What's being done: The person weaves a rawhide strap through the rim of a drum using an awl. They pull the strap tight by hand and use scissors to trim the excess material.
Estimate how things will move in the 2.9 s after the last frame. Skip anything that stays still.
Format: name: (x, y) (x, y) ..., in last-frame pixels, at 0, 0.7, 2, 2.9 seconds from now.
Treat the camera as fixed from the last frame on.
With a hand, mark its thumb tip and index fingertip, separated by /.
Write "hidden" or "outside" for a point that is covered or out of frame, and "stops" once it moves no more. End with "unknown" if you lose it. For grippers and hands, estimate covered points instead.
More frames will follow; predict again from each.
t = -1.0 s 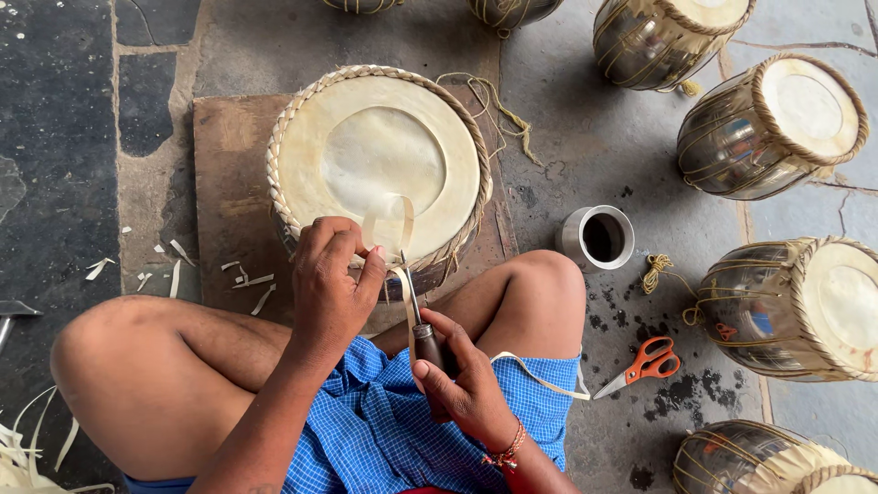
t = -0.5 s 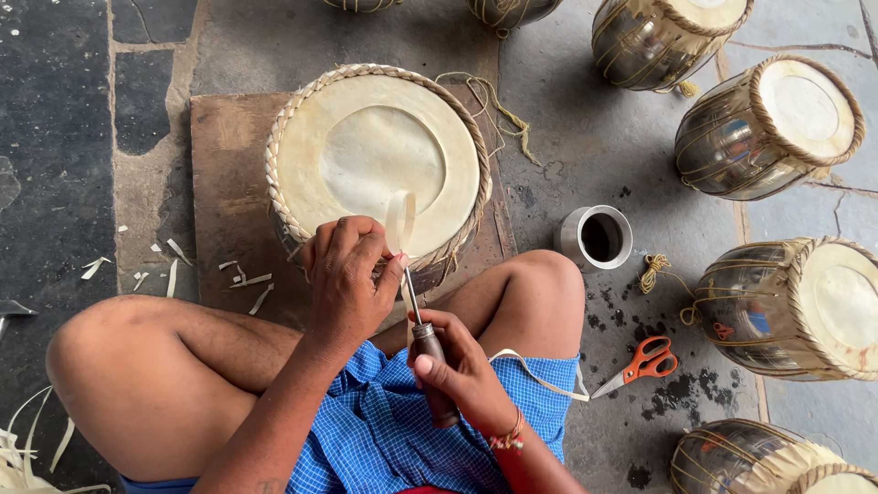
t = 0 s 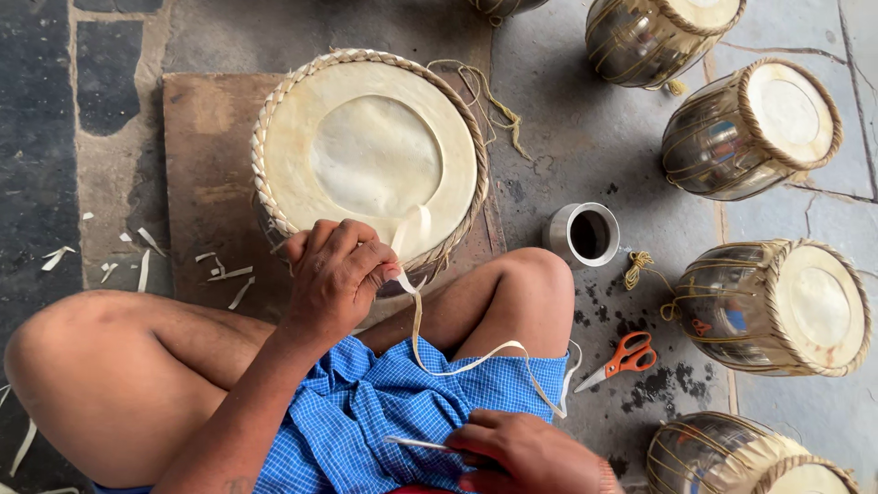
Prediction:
metal drum with cream hide head and braided rim: (369, 167) (376, 162) (382, 189) (363, 153)
wooden-handled awl: (461, 451) (456, 458) (456, 458) (465, 216)
cream rawhide strap: (417, 336) (467, 346) (459, 128) (355, 66)
left hand: (398, 266)/(391, 260) (383, 287)/(385, 263) (414, 286)/(386, 272) (383, 127)/(363, 109)
right hand: (462, 475)/(450, 439) (572, 428)/(552, 446) outside (480, 247)/(476, 203)

